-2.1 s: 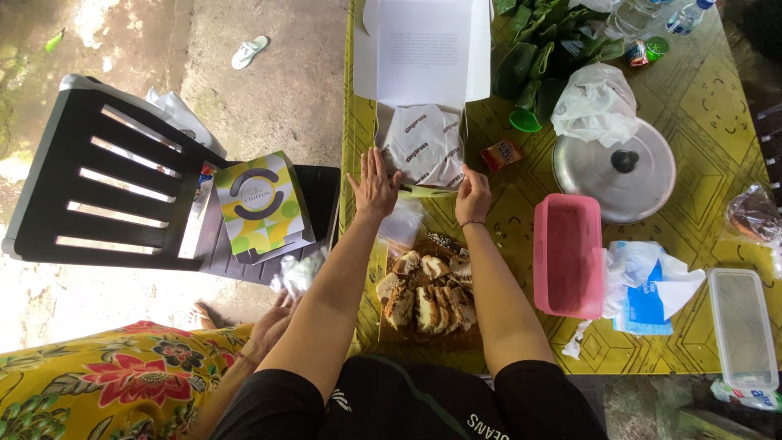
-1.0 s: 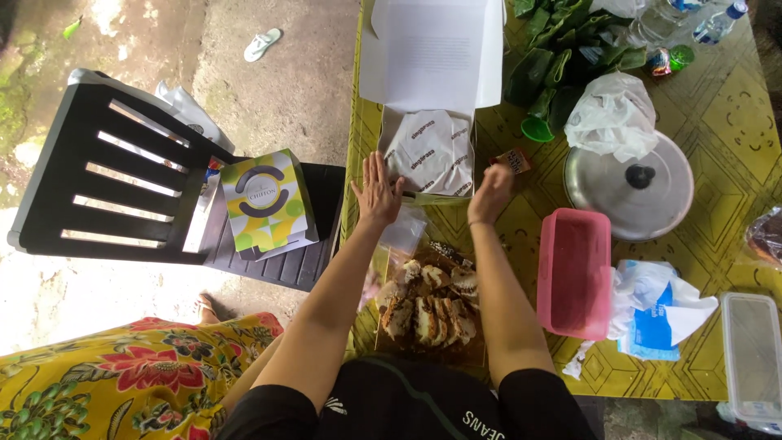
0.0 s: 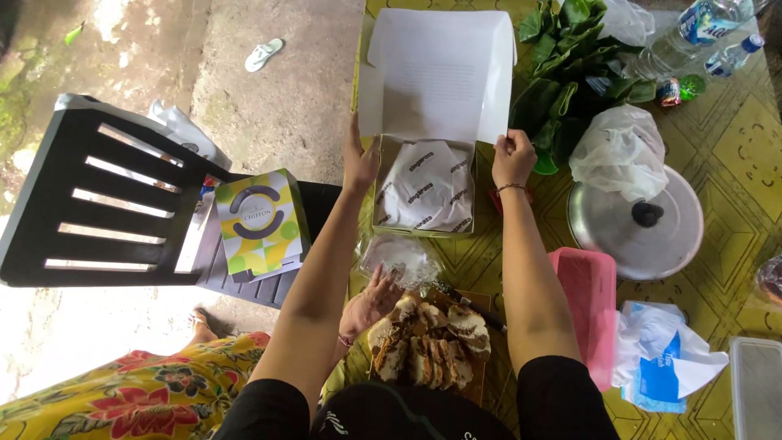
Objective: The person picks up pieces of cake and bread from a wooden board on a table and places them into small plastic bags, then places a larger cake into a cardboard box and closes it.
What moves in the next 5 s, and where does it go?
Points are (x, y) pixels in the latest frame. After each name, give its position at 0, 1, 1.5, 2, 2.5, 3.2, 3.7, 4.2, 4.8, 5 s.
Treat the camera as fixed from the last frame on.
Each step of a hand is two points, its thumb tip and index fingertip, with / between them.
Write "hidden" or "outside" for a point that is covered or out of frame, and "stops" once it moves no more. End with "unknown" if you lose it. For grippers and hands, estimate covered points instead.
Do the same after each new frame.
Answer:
left hand: (379, 135)/(356, 110) (357, 85)/(334, 53) (374, 101)/(369, 69) (366, 107)/(361, 73) (361, 109)/(358, 77) (361, 109)/(359, 77) (362, 110)/(360, 86) stops
right hand: (502, 133)/(503, 134) (498, 149)/(502, 139) (389, 106)/(410, 82) (398, 88)/(395, 77) (401, 86)/(395, 75) (399, 87)/(395, 79) (393, 98)/(395, 82) (396, 95)/(399, 83) (392, 94)/(396, 83) (395, 96)/(403, 84)

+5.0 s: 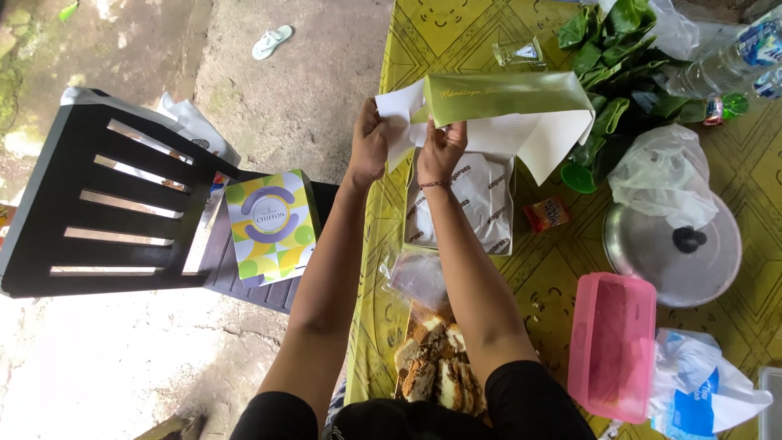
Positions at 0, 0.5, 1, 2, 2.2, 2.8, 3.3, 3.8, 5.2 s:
left hand: (390, 128)/(394, 99) (388, 130)/(392, 101) (399, 133)/(403, 102) (407, 150)/(395, 93) (406, 146)/(394, 83) (539, 147)/(534, 112) (520, 117)/(524, 100) (519, 113)/(518, 103) (534, 131)/(536, 110)
right hand: (431, 113)/(440, 101) (419, 119)/(424, 109) (419, 127)/(424, 124) (418, 125)/(418, 116) (416, 130)/(411, 117) (547, 133)/(562, 103) (577, 123)/(581, 99) (588, 121)/(583, 101) (590, 123)/(587, 111)

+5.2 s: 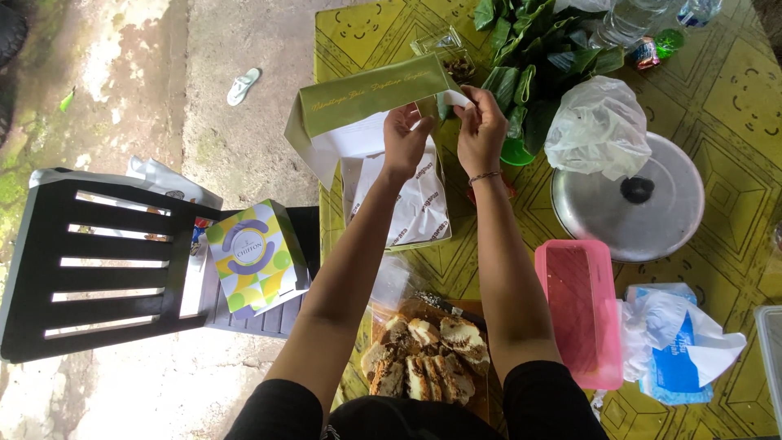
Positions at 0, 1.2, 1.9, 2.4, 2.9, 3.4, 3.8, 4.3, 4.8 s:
left hand: (433, 119)/(430, 99) (451, 101)/(420, 86) (429, 95)/(418, 78) (434, 116)/(432, 98) (432, 117)/(431, 98) (434, 119)/(429, 109) (439, 126)/(435, 107) (450, 141)/(411, 99) (428, 128)/(436, 127)
right hand: (468, 99)/(461, 89) (460, 104)/(461, 102) (438, 110)/(440, 106) (438, 118)/(455, 109) (461, 100)/(455, 102) (465, 98)/(464, 112) (446, 123)/(454, 117) (440, 121)/(444, 127) (460, 118)/(463, 110)

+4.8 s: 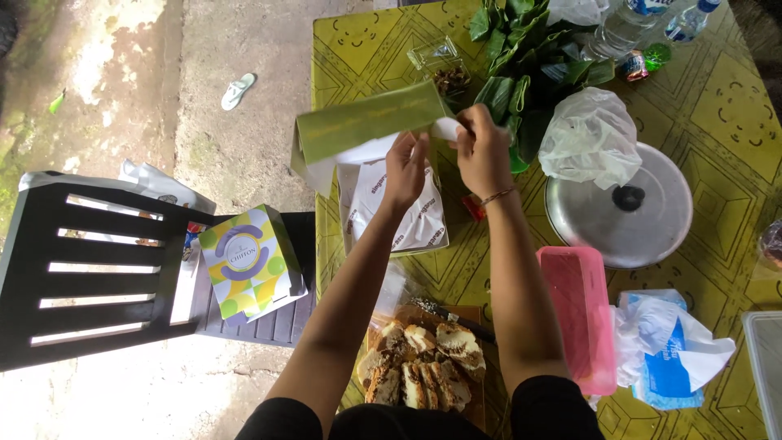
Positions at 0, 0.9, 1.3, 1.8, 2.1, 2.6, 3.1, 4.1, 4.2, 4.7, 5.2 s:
green cardboard cake box: (379, 156) (382, 156) (382, 156) (379, 154) (376, 155) (380, 154) (380, 155) (399, 188) (393, 185) (402, 178) (407, 180)
left hand: (427, 136)/(435, 135) (427, 138)/(431, 151) (425, 135)/(434, 139) (431, 133)/(435, 132) (431, 132)/(430, 132) (436, 131)/(438, 138) (432, 144)/(439, 143) (342, 213)/(330, 173) (343, 212)/(331, 174) (358, 202)/(342, 172) (343, 186)/(336, 157)
right hand: (460, 126)/(463, 119) (459, 126)/(462, 123) (451, 127)/(454, 119) (444, 128)/(451, 125) (439, 134)/(447, 140) (439, 139)/(447, 132) (435, 144)/(440, 139) (347, 208)/(354, 214) (354, 218)/(362, 225) (372, 179)/(379, 179) (384, 180)/(388, 194)

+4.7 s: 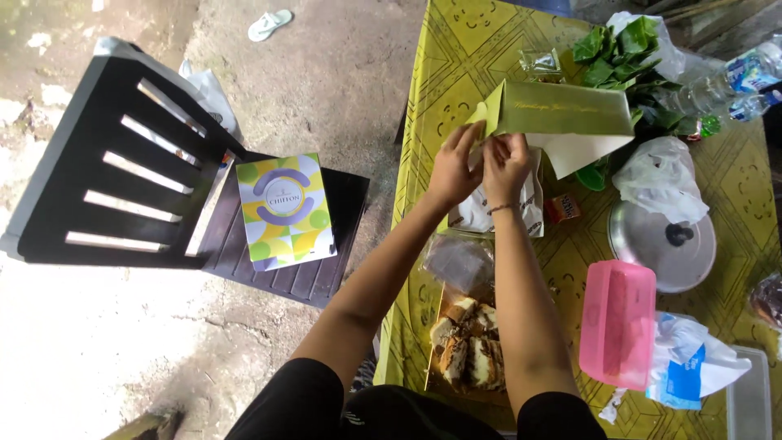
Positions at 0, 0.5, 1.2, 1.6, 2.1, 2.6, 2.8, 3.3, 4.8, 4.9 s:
green cardboard cake box: (532, 144) (532, 148) (531, 150) (520, 140) (519, 151) (540, 147) (545, 156) (541, 156) (496, 193) (492, 194)
left hand: (478, 154)/(483, 120) (458, 136)/(468, 105) (452, 157)/(461, 120) (449, 150)/(450, 122) (459, 144)/(450, 123) (485, 169)/(490, 112) (494, 166)/(496, 111) (497, 161)/(497, 106) (437, 206)/(460, 176) (428, 219)/(453, 188)
right hand: (489, 138)/(496, 140) (509, 141)/(504, 156) (508, 136)/(509, 140) (474, 140)/(477, 124) (459, 137)/(464, 139) (516, 153)/(518, 141) (505, 157)/(533, 146) (510, 161)/(528, 152) (551, 202)/(559, 188) (545, 213)/(557, 195)

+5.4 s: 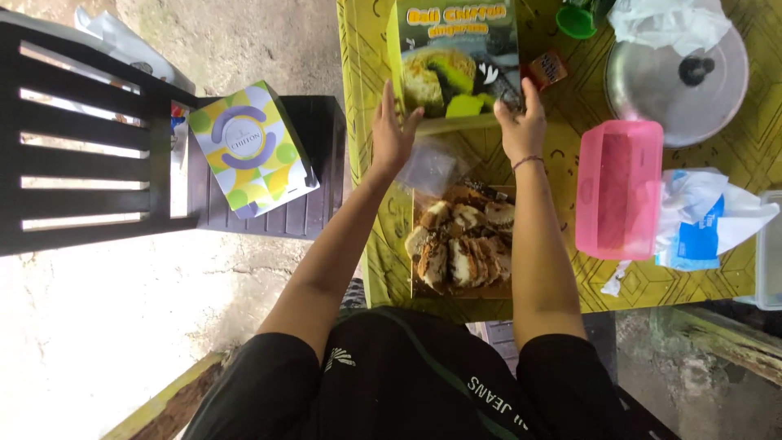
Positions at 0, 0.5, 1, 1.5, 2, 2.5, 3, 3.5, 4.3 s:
pack of clear plastic bags: (428, 167) (420, 155) (420, 146) (413, 147) (420, 153) stops
small clear plastic bag: hidden hidden hidden hidden hidden (381, 203) (469, 237) (498, 294) (485, 290)
left hand: (422, 111)/(385, 78) (394, 158)/(363, 117) (375, 151)/(375, 144) (374, 161)/(374, 152) (363, 161)/(358, 153) (374, 190)/(368, 176) (448, 240)/(437, 228) (487, 299)/(484, 287) (481, 298)/(482, 286)
right hand: (498, 101)/(525, 76) (439, 163)/(465, 134) (462, 143)/(472, 126) (435, 135)/(447, 117) (465, 111)/(464, 109) (501, 157)/(502, 154) (495, 240)/(494, 237) (519, 288)/(517, 288) (504, 298)/(499, 295)

